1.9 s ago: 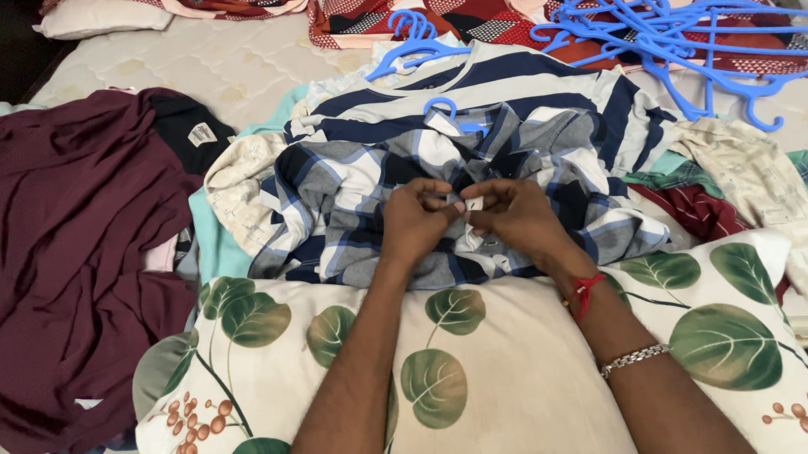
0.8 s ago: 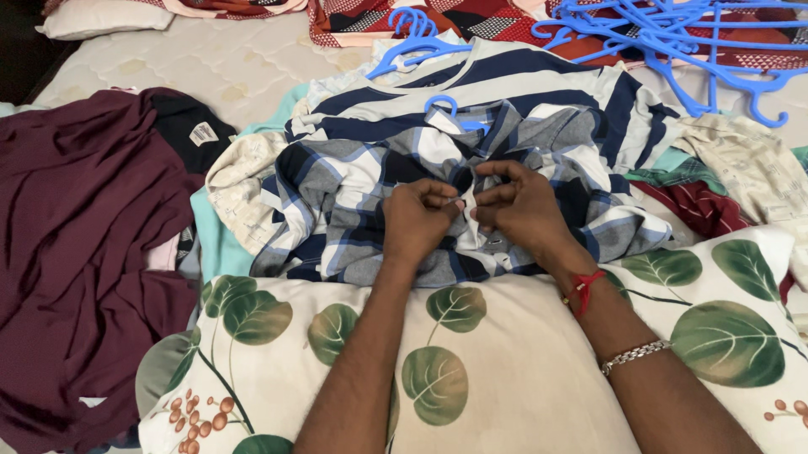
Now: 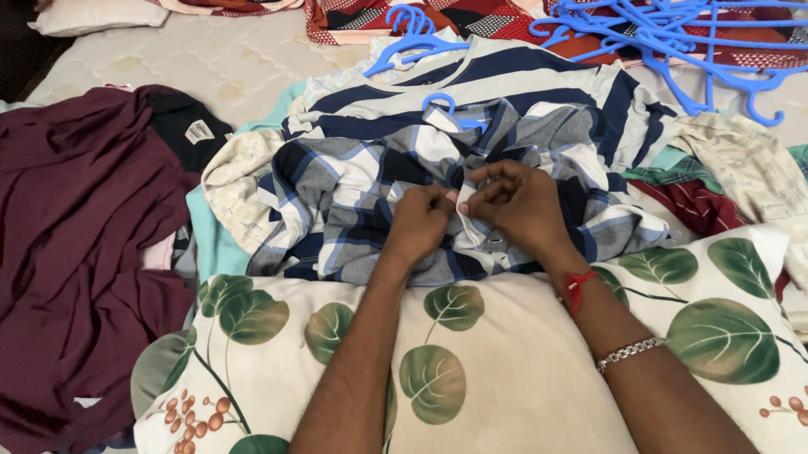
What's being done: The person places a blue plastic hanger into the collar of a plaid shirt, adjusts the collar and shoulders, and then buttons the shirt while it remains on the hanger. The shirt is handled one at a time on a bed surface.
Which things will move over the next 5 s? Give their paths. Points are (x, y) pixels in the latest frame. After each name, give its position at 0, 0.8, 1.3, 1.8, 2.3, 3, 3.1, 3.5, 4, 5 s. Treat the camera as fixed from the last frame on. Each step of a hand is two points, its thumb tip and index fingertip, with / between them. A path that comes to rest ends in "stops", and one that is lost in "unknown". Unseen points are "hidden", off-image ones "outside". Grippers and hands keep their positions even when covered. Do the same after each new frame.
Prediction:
left hand: (455, 196)/(454, 200) (446, 194)/(453, 208) (448, 194)/(455, 203) (461, 195)/(465, 187) (434, 203)/(428, 193) (435, 189)/(434, 185) (434, 191)/(432, 185) (436, 195)/(435, 180) (444, 200)/(441, 185) (447, 198)/(441, 186)
right hand: (465, 208)/(473, 180) (456, 211)/(465, 191) (461, 204)/(465, 188) (470, 209)/(477, 183) (472, 177)/(514, 93) (480, 207)/(487, 199) (484, 194)/(489, 186) (481, 194)/(480, 197) (466, 198)/(466, 196) (469, 200)/(462, 191)

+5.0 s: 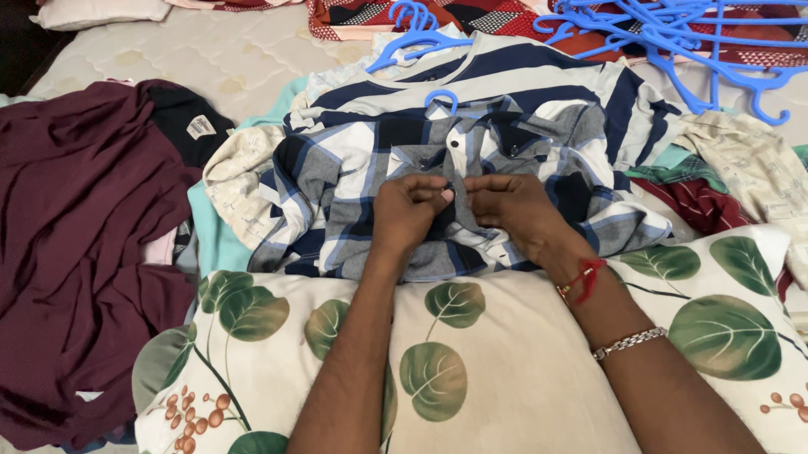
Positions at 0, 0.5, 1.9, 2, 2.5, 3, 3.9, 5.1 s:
left hand: (449, 197)/(443, 186) (449, 188)/(451, 205) (453, 189)/(454, 190) (453, 193)/(443, 183) (456, 200)/(461, 176) (476, 250)/(469, 211) (446, 203)/(430, 169) (453, 253)/(439, 236)
right hand: (471, 199)/(464, 190) (466, 196)/(459, 190) (466, 196)/(466, 191) (467, 196)/(469, 190) (469, 176)/(472, 202) (508, 161)/(505, 189) (492, 137)/(501, 104) (486, 229)/(491, 217)

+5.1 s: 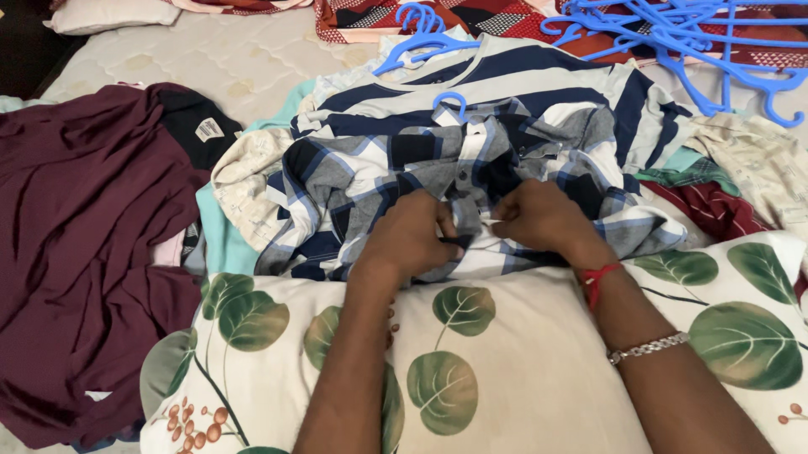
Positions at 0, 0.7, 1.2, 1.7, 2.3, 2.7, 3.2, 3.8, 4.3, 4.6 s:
left hand: (459, 258)/(445, 240) (468, 215)/(451, 220) (464, 233)/(456, 218) (466, 244)/(486, 218) (446, 210)/(467, 182) (459, 192)/(441, 177) (454, 195)/(455, 184) (454, 207)/(452, 191) (455, 205)/(451, 189) (461, 203)/(459, 191)
right hand: (492, 233)/(498, 220) (511, 217)/(499, 214) (508, 222)/(518, 218) (501, 232)/(467, 189) (486, 202)/(494, 109) (496, 190)/(509, 153) (481, 214)/(500, 219) (482, 221)/(494, 211) (495, 188)/(494, 185) (491, 213)/(494, 193)

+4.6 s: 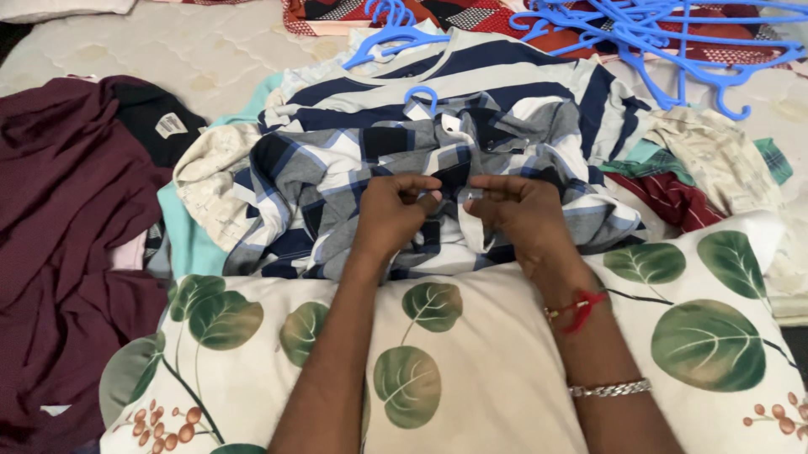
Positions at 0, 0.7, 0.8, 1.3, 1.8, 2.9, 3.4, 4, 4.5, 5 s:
left hand: (440, 198)/(438, 186) (441, 205)/(425, 186) (441, 205)/(428, 186) (442, 207)/(427, 188) (439, 198)/(428, 192) (431, 192)/(434, 191) (433, 189)/(435, 180) (445, 198)/(439, 186) (431, 200)/(412, 191) (440, 205)/(449, 177)
right hand: (469, 207)/(473, 187) (463, 199)/(475, 180) (466, 201)/(477, 181) (460, 208)/(468, 184) (459, 209)/(465, 182) (443, 211)/(447, 170) (441, 208)/(451, 201) (445, 210)/(454, 195) (450, 200)/(451, 197) (445, 203)/(460, 169)

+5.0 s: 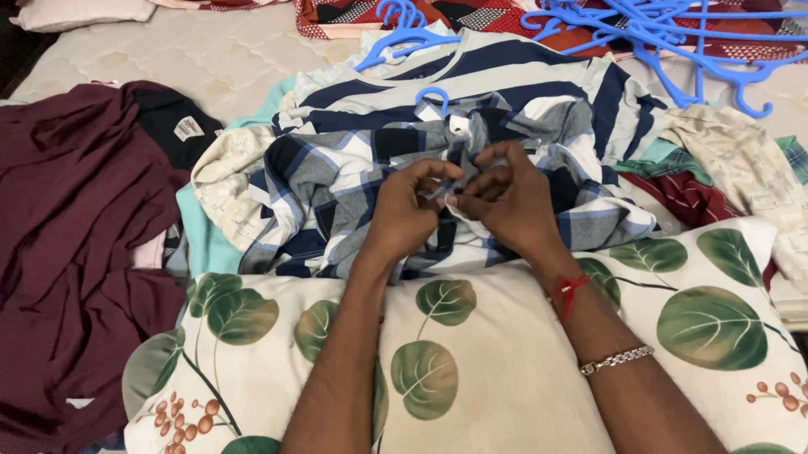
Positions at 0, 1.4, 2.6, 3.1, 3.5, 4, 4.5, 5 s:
left hand: (448, 203)/(457, 176) (442, 234)/(434, 202) (466, 233)/(450, 237) (425, 156)/(403, 138) (455, 188)/(450, 193) (452, 192)/(430, 181) (442, 190)/(443, 171) (450, 189)/(448, 173)
right hand: (453, 201)/(469, 168) (548, 218)/(562, 209) (496, 213)/(507, 207) (469, 161)/(465, 162) (466, 182)/(459, 184) (473, 199)/(482, 213) (459, 192)/(463, 204) (471, 188)/(465, 192)

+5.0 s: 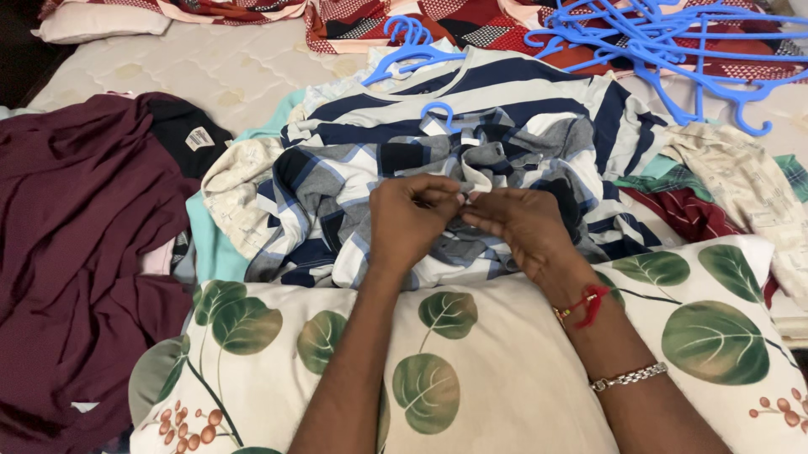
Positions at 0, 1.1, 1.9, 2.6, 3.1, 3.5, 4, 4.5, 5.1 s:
left hand: (455, 199)/(454, 183) (448, 199)/(444, 186) (460, 201)/(460, 200) (447, 193)/(454, 204) (454, 197)/(459, 206) (457, 202)/(459, 189) (455, 196)/(464, 202) (450, 212)/(452, 191) (401, 191)/(404, 170)
right hand: (476, 198)/(470, 201) (467, 204)/(458, 204) (460, 216)/(467, 201) (455, 209)/(463, 194) (458, 207)/(470, 198) (468, 201)/(473, 190) (469, 213)/(480, 208) (544, 162)/(543, 167) (578, 162)/(577, 154)

